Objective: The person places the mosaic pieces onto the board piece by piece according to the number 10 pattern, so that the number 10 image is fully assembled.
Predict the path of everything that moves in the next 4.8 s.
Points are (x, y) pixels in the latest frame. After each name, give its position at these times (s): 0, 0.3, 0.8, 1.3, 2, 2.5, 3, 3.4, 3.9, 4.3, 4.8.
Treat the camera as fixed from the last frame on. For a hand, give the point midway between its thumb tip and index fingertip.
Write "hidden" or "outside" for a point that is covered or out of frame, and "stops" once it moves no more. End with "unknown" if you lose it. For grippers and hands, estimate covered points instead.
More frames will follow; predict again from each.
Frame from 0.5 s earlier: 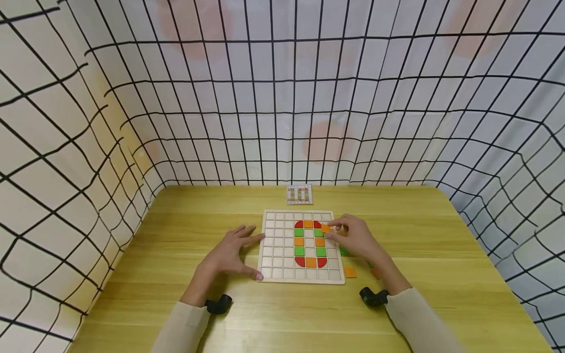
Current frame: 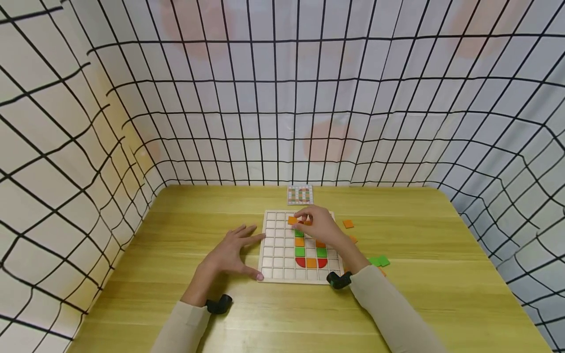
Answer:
orange square tile: (292, 221) (280, 222) (271, 224) stops
green square tile: (345, 250) (345, 250) (345, 250) (345, 250) (345, 250) (345, 250) (345, 250) (345, 250) (345, 251) (345, 247) (332, 235)
right hand: (297, 222) (284, 223) (275, 223) (276, 223) (319, 223) (342, 237) (348, 248) (347, 250) (347, 251) (348, 248) (335, 237)

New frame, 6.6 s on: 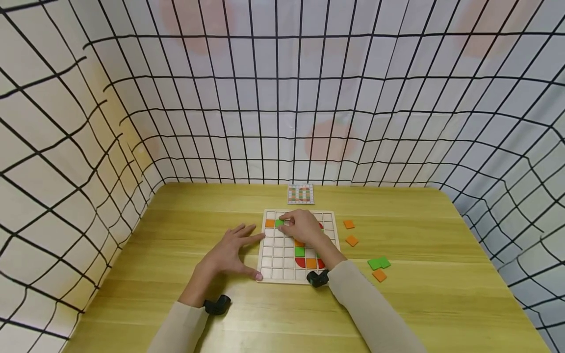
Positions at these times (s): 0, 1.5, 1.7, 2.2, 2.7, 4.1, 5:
orange square tile: (351, 240) (351, 240) (351, 240) (352, 240) (351, 240) (297, 231) (280, 232)
right hand: (282, 223) (344, 231) (350, 234) (358, 241) (357, 241) (301, 232) (284, 232)

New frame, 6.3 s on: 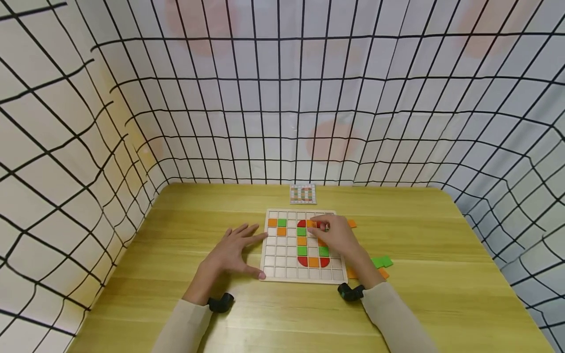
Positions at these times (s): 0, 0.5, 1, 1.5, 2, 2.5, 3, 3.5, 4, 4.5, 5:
green square tile: (377, 263) (377, 263) (377, 263) (371, 256) (370, 253) (371, 254) (360, 243) (334, 238) (304, 234) (285, 239) (282, 239)
right hand: (313, 224) (342, 232) (369, 248) (371, 246) (372, 252) (372, 254) (362, 245) (335, 240) (306, 236) (287, 239) (283, 240)

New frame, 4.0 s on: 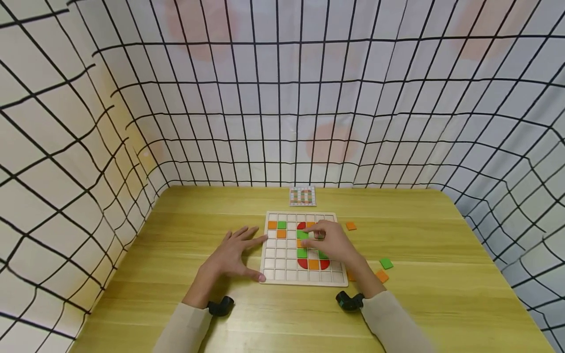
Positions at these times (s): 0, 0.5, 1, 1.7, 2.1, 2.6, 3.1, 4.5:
green square tile: (304, 236) (285, 241) stops
right hand: (306, 238) (287, 242) (283, 242) (285, 241) (300, 240) (326, 241) (362, 246) (388, 260)

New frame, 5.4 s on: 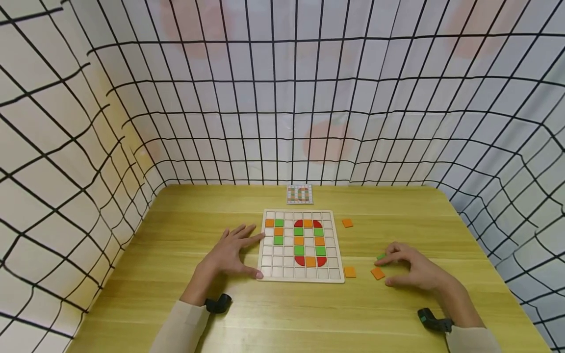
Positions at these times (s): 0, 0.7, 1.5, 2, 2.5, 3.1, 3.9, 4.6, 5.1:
orange square tile: (378, 273) (368, 261) (318, 244) (288, 245) (278, 251) stops
right hand: (383, 270) (370, 261) (321, 245) (290, 246) (282, 252) (281, 249) (296, 245) (353, 248) (376, 257)

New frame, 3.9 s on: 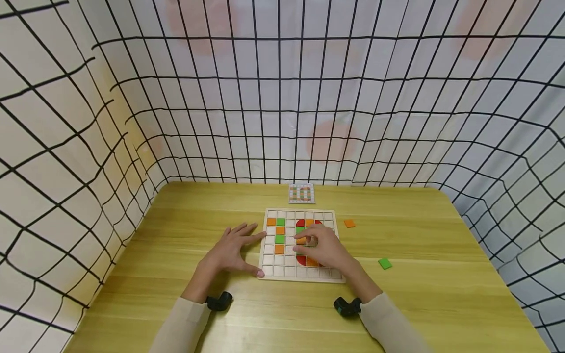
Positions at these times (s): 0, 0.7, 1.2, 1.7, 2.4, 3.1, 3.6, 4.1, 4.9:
green square tile: (385, 263) (385, 263) (385, 263) (385, 265) (381, 259) (359, 244) (324, 244) (297, 249) (280, 258)
right hand: (298, 244) (355, 248) (378, 257) (387, 262) (382, 259) (358, 246) (326, 246) (299, 251) (281, 259)

